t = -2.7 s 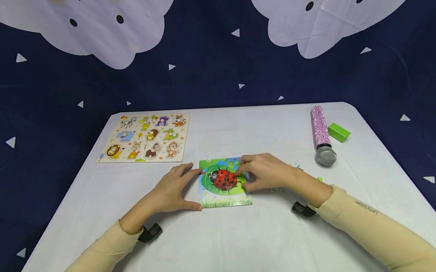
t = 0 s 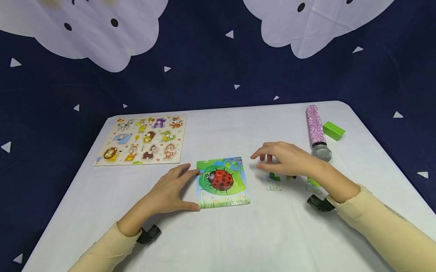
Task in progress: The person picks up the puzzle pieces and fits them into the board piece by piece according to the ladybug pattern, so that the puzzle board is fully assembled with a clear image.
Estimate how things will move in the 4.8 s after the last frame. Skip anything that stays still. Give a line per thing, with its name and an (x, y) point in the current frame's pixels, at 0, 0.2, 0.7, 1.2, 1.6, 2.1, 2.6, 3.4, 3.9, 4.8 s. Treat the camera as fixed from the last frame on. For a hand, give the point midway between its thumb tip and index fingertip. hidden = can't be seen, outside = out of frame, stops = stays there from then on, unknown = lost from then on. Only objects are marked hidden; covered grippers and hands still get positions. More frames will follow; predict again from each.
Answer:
green and white corner puzzle piece: (274, 182) (274, 182) (274, 182) (273, 181) (272, 182) (272, 183) (266, 183) (242, 191) (229, 194) (212, 196)
right hand: (257, 164) (263, 167) (270, 180) (272, 186) (272, 187) (272, 186) (267, 186) (243, 191) (229, 196) (212, 197)

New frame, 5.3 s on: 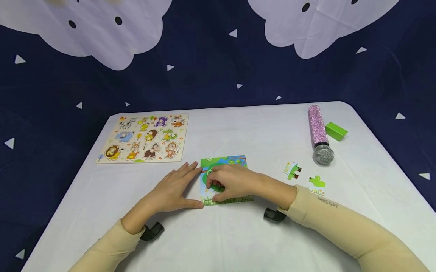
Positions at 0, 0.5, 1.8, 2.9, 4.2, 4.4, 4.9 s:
right hand: (212, 196) (212, 196) (211, 196) (212, 197) (283, 169) (292, 168) (296, 172)

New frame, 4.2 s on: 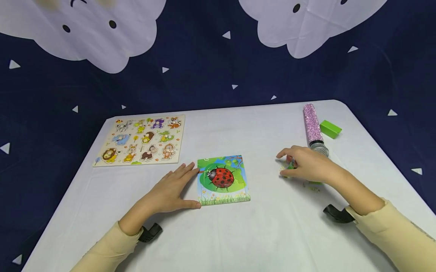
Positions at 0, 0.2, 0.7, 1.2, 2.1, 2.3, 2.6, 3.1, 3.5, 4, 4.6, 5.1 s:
red, green and white edge puzzle piece: (290, 166) (288, 169) (288, 169) (287, 168) (273, 167) (273, 164) (273, 165) (274, 164) (275, 164) (279, 168) (278, 169) (268, 171)
right hand: (279, 167) (288, 167) (292, 170) (289, 169) (272, 165) (270, 162) (271, 165) (272, 165) (275, 166) (278, 168) (278, 172) (270, 173)

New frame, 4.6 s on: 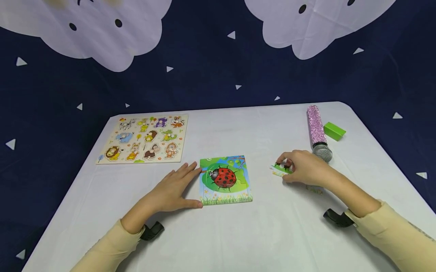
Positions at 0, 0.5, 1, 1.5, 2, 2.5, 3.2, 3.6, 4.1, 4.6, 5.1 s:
red, green and white edge puzzle piece: (281, 170) (271, 172) (256, 177) (242, 183) (233, 189) (229, 192) (225, 191) stops
right hand: (281, 173) (272, 174) (258, 178) (244, 184) (236, 191) (230, 195) (226, 194) stops

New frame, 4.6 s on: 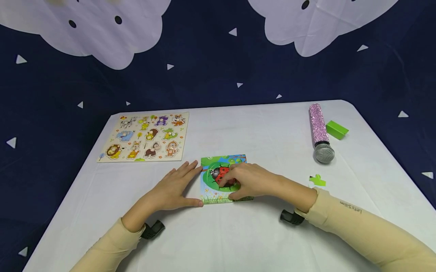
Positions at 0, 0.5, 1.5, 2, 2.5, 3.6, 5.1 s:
lime and white corner puzzle piece: (317, 183) (317, 183) (317, 183) (317, 183) (317, 183) (316, 185) (286, 181)
right hand: (226, 195) (226, 195) (262, 179) (288, 181) (306, 189) (316, 188) (287, 184)

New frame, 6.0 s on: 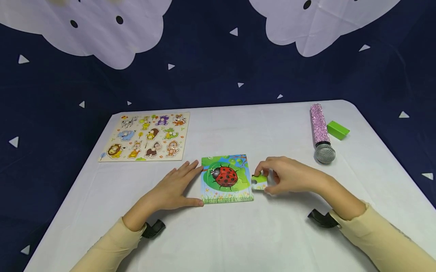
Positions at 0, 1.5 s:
lime and white corner puzzle piece: (260, 182) (241, 189)
right hand: (263, 184) (244, 193)

